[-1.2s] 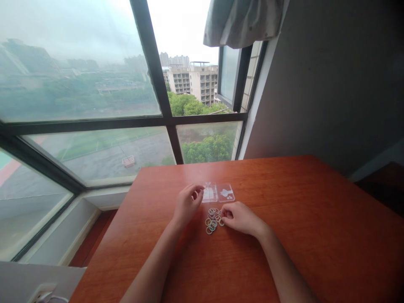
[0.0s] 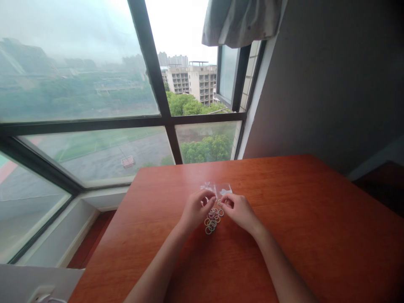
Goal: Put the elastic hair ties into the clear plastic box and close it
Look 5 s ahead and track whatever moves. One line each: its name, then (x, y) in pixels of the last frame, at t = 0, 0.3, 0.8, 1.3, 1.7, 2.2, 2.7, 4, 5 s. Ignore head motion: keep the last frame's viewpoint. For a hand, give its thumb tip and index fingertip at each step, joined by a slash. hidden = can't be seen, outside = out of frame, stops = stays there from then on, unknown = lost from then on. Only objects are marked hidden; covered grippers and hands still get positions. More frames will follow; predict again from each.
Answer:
yellow hair tie: (218, 202) (220, 200) (219, 199) (202, 190) hidden hidden hidden hidden hidden
left hand: (214, 199)/(216, 201) (217, 203)/(218, 205) (216, 202)/(217, 203) (202, 189)/(202, 190) (199, 188)/(200, 188) (199, 190)/(200, 190) (200, 192)/(202, 191) (214, 200)/(214, 200) (200, 187)/(200, 188)

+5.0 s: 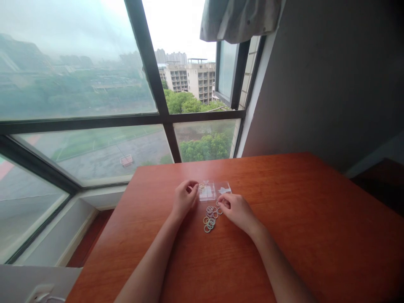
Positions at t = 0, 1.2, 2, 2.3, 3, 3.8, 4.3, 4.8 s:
yellow hair tie: (206, 221) (211, 212) (216, 196) (199, 186) hidden hidden hidden hidden
yellow-green hair tie: (212, 221) (212, 221) (212, 221) (212, 221) (212, 221) (214, 225) (213, 203) (216, 197)
left hand: (198, 186)/(198, 186) (197, 187)/(198, 187) (212, 197)/(213, 200) (197, 185)/(197, 187) (198, 187)/(198, 187) (198, 188)/(199, 188) (202, 190)/(203, 190) (214, 200)/(215, 201)
right hand: (222, 203)/(219, 205) (214, 212)/(212, 213) (218, 197)/(218, 198) (219, 200)/(217, 200) (214, 218)/(210, 219) (215, 221)/(213, 222) (217, 202)/(217, 204) (220, 197)/(220, 199)

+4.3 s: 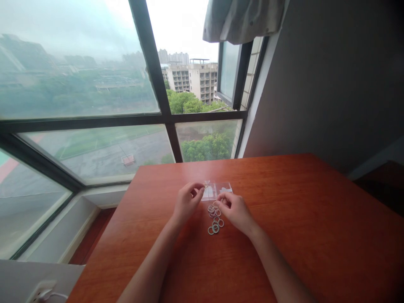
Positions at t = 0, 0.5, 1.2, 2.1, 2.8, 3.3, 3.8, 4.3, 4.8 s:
yellow-green hair tie: (215, 203) (217, 197) (203, 187) hidden hidden hidden hidden hidden hidden
pale pastel hair tie: hidden hidden hidden hidden hidden (215, 216) (214, 209) (216, 203) (215, 201)
left hand: (204, 190)/(205, 190) (216, 200)/(216, 201) (201, 186)/(201, 187) (197, 189)/(198, 191) (199, 189)/(200, 191) (199, 190)/(201, 192) (200, 189)/(201, 191) (213, 199)/(213, 202) (212, 199)/(213, 200)
right hand: (218, 202)/(218, 204) (221, 197)/(221, 199) (222, 197)/(222, 200) (221, 206)/(221, 206) (223, 213)/(220, 214) (220, 216)/(216, 217) (219, 210)/(217, 212) (220, 200)/(220, 202) (218, 200)/(218, 202)

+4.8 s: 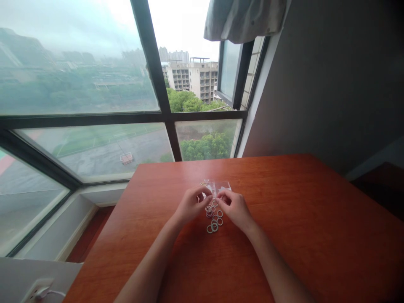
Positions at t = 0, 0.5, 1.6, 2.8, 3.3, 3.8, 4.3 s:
pale pastel hair tie: (214, 199) (203, 190) hidden hidden hidden hidden hidden
left hand: (211, 198)/(212, 199) (201, 191)/(201, 192) stops
right hand: (217, 199)/(218, 201) (214, 202)/(214, 203) (212, 207)/(212, 208) (218, 200)/(217, 201) (211, 206)/(211, 207) (211, 210)/(210, 211) (208, 211)/(210, 212)

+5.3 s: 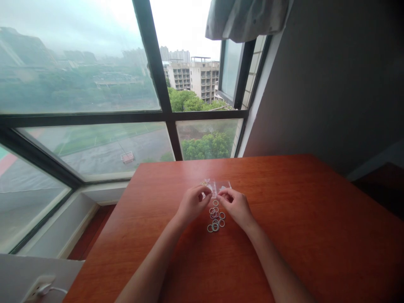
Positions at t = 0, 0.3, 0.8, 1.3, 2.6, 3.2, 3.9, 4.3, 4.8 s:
lavender hair tie: (211, 194) (204, 190) hidden hidden hidden hidden hidden hidden hidden
light pink hair tie: (212, 211) (212, 211) (212, 211) (214, 211) (202, 188) hidden hidden hidden hidden
purple hair tie: (215, 214) (215, 214) (215, 214) (215, 214) (215, 214) (215, 214) (214, 212) (215, 205) (216, 199)
left hand: (210, 196)/(211, 197) (200, 192)/(202, 193) (198, 191)/(200, 191) (199, 191)/(201, 191) (197, 188)/(199, 189) (198, 191)/(200, 191) (199, 191)/(202, 191) (200, 191)/(202, 191) (214, 200)/(216, 200)
right hand: (218, 197)/(219, 198) (218, 201)/(217, 202) (215, 209)/(215, 208) (217, 211)/(214, 210) (222, 197)/(221, 199) (220, 205)/(219, 206) (216, 209)/(216, 211) (216, 204)/(216, 205) (219, 197)/(219, 198)

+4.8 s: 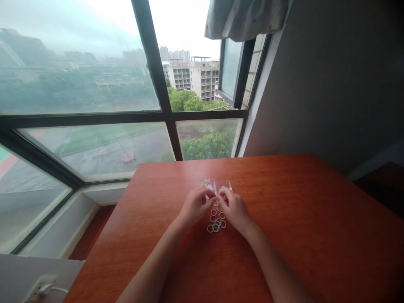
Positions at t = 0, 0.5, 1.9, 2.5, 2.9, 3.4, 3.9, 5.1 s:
purple hair tie: (217, 199) (203, 189) hidden hidden hidden hidden hidden hidden
pale pink hair tie: (223, 224) (223, 224) (220, 203) (216, 196) (208, 191) hidden hidden hidden
cream hair tie: (222, 215) (222, 215) (222, 215) (222, 215) (222, 215) (222, 215) (221, 214) (215, 197)
left hand: (214, 200)/(216, 200) (199, 188)/(200, 189) (202, 191)/(204, 191) (212, 198)/(213, 200) (206, 193)/(207, 196) (200, 191)/(202, 192) (199, 190)/(201, 191) (211, 196)/(212, 198)
right hand: (219, 197)/(219, 198) (225, 195)/(224, 197) (224, 204)/(223, 206) (221, 199)/(222, 201) (222, 199)/(221, 201) (224, 206)/(225, 207) (224, 216)/(225, 216) (220, 200)/(220, 201)

